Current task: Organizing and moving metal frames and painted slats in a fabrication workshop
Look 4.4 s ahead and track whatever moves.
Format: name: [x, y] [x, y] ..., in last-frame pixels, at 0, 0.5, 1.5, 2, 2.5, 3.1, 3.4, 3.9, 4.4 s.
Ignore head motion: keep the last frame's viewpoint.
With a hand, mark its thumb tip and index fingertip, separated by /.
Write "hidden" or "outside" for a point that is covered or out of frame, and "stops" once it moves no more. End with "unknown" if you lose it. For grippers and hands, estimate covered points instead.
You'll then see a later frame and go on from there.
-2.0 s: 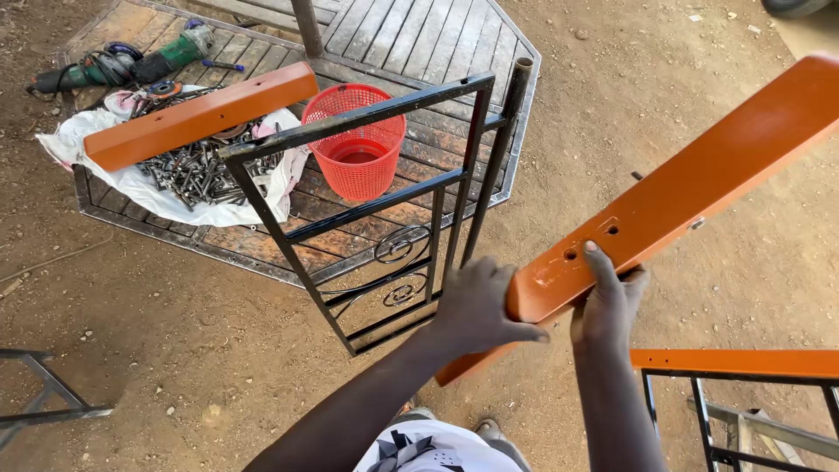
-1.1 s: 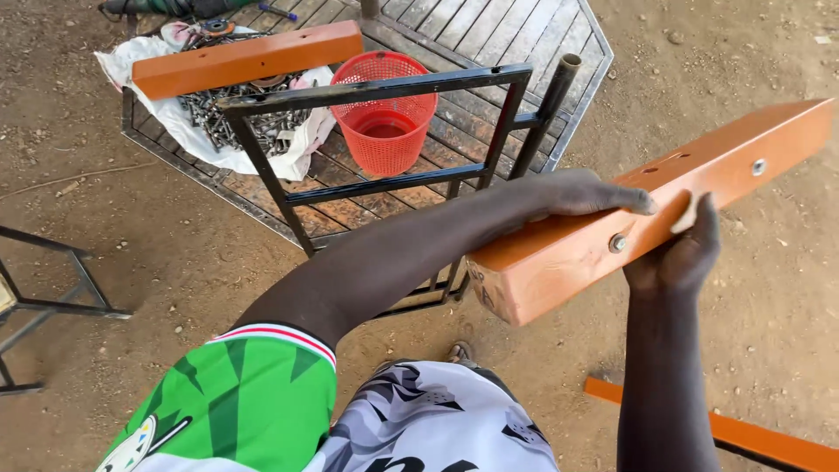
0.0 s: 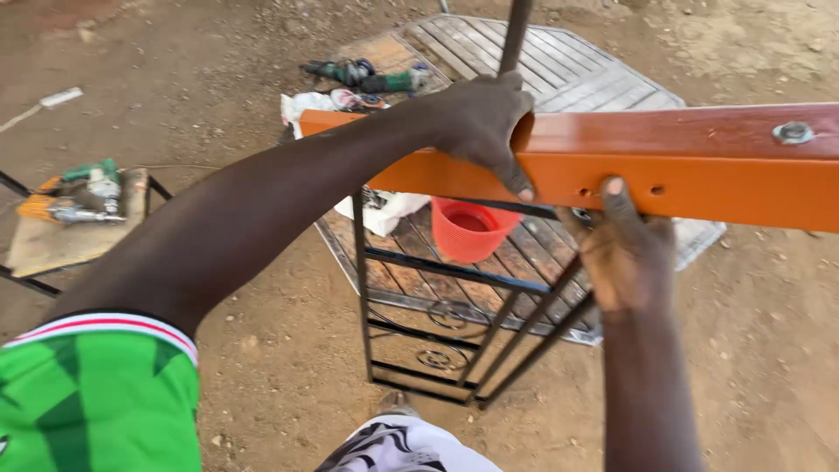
orange wooden post with bolts: [610, 164] [492, 138] [470, 153] [469, 157] [469, 166] [467, 166] [467, 164] [472, 133] [332, 173]
left hand: [528, 204]/[516, 135] [434, 147]/[424, 118] [413, 164]/[410, 134] [419, 167]/[415, 137] [423, 171]/[418, 138] [421, 172]/[418, 139] [421, 172]/[412, 143] [409, 159]/[394, 115] [290, 230]/[273, 176]
right hand: [611, 178]/[625, 157] [505, 150]/[502, 144] [474, 157]/[477, 159] [478, 167]/[480, 173] [485, 187]/[483, 195] [514, 215]/[513, 216] [522, 216]/[520, 212] [550, 166]/[556, 158] [424, 156]/[426, 131]

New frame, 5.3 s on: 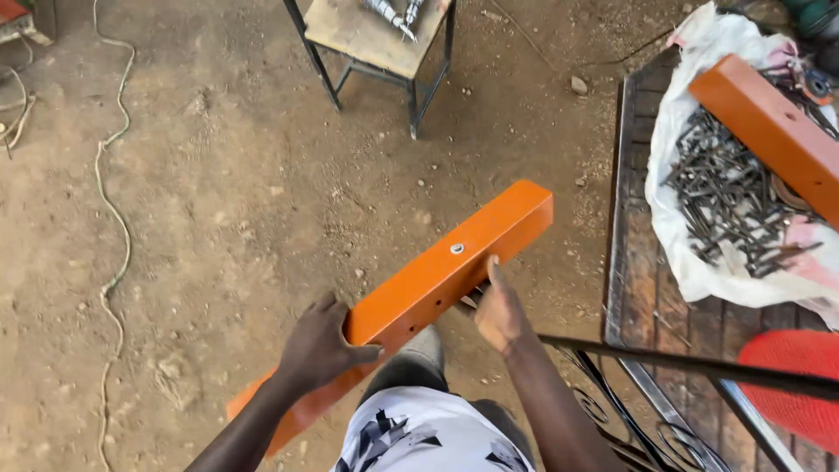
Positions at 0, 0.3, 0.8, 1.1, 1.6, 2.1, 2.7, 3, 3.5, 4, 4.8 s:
orange wooden post with bolts: [400, 308] [410, 190] [526, 43] outside outside outside outside outside outside outside outside
orange wooden post with holes: [780, 138] [780, 138] [780, 138] [780, 138] [780, 138] [780, 138] outside [812, 195] outside outside outside
left hand: [385, 357]/[348, 328] [367, 246]/[341, 227] [487, 93]/[470, 68] outside outside outside outside outside outside outside [725, 14]/outside
right hand: [497, 245]/[470, 247] [499, 189]/[491, 188] [595, 56]/[582, 62] outside outside outside outside outside outside outside outside

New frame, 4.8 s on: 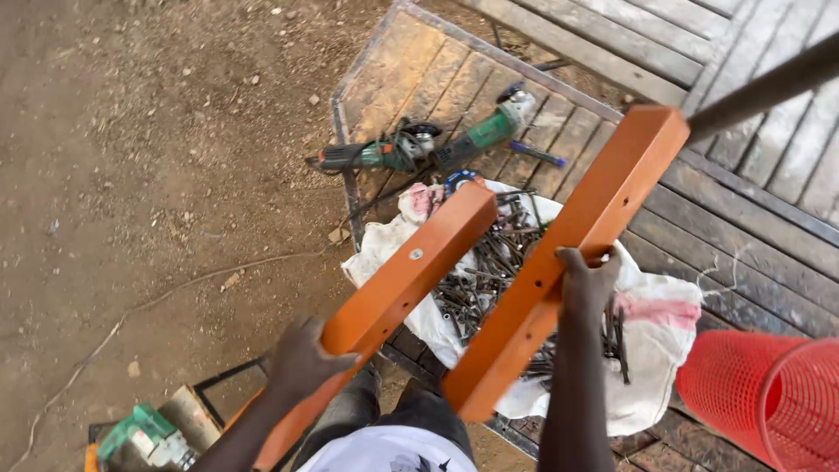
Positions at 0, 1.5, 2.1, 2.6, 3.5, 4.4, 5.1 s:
orange wooden post with bolts: [374, 312] [494, 391] hidden hidden hidden hidden hidden
orange wooden post with holes: [566, 256] [542, 414] hidden hidden hidden hidden hidden
left hand: [359, 358]/[322, 343] outside outside outside outside outside unknown
right hand: [561, 251]/[593, 245] outside outside outside outside outside unknown

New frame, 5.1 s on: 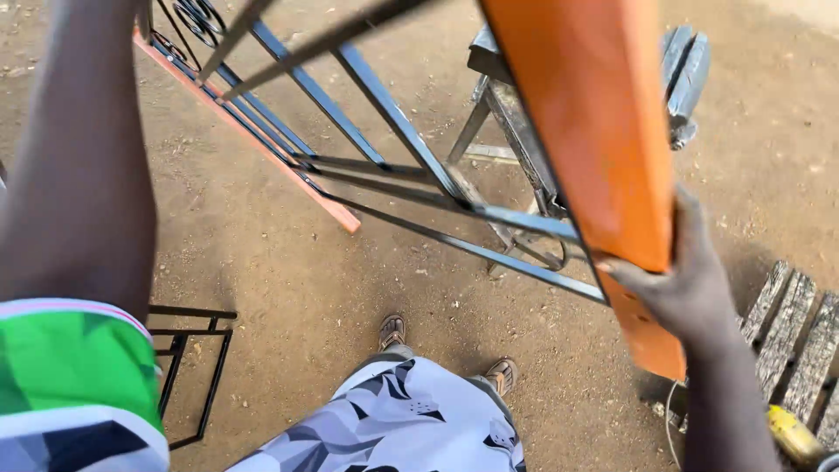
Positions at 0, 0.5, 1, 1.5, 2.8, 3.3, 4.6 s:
black metal headboard with orange posts: [380, 111] [278, 63] outside [243, 37] outside outside [290, 47]
right hand: [598, 266]/[662, 180] [425, 149]/[471, 45] [288, 67]/outside [272, 39]/outside [363, 168]/[370, 111] [389, 156]/[399, 115] outside

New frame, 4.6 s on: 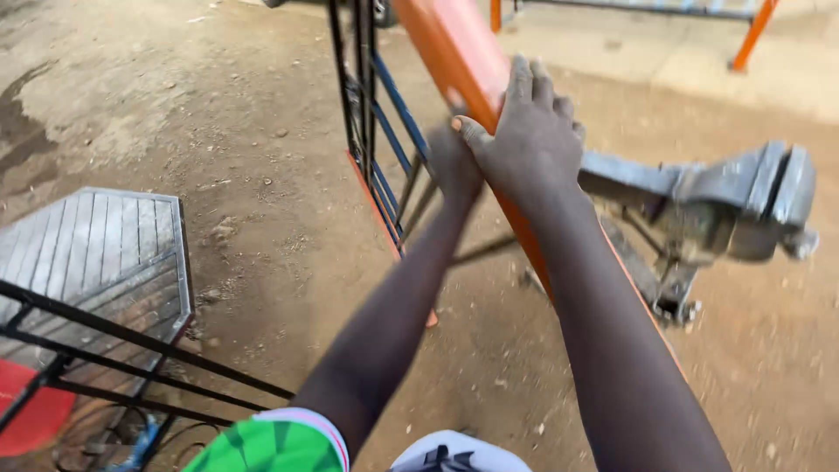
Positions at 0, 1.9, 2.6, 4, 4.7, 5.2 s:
black metal headboard with orange posts: [419, 170] [649, 373] [715, 434] [518, 247] [518, 247] hidden
left hand: [463, 107]/[479, 134] [724, 335]/[715, 292] [788, 449]/[790, 416] [299, 470]/outside outside outside
right hand: [463, 119]/[526, 57] outside outside unknown

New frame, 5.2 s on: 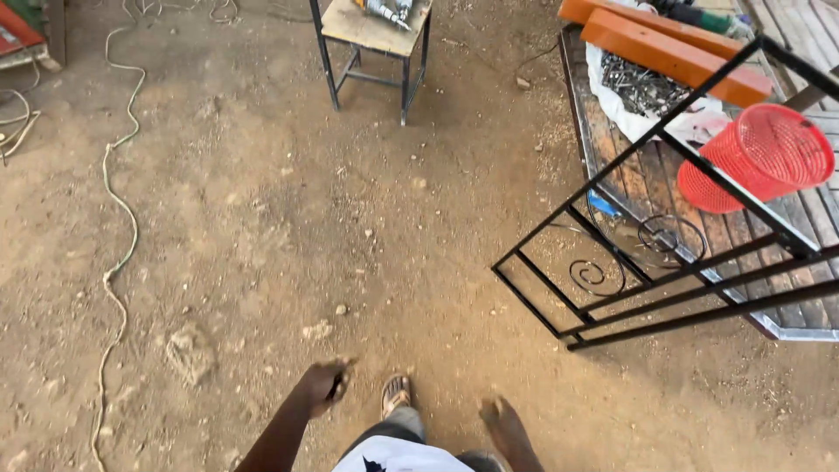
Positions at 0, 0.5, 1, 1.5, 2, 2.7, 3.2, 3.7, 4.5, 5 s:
left hand: [342, 361]/[358, 360] [435, 223]/[445, 213] [461, 89]/[473, 90] [468, 59]/[462, 57] outside outside outside outside outside outside
right hand: [484, 400]/[497, 394] [496, 290]/[495, 298] [538, 158]/[537, 169] [528, 124]/[525, 123] outside outside unknown

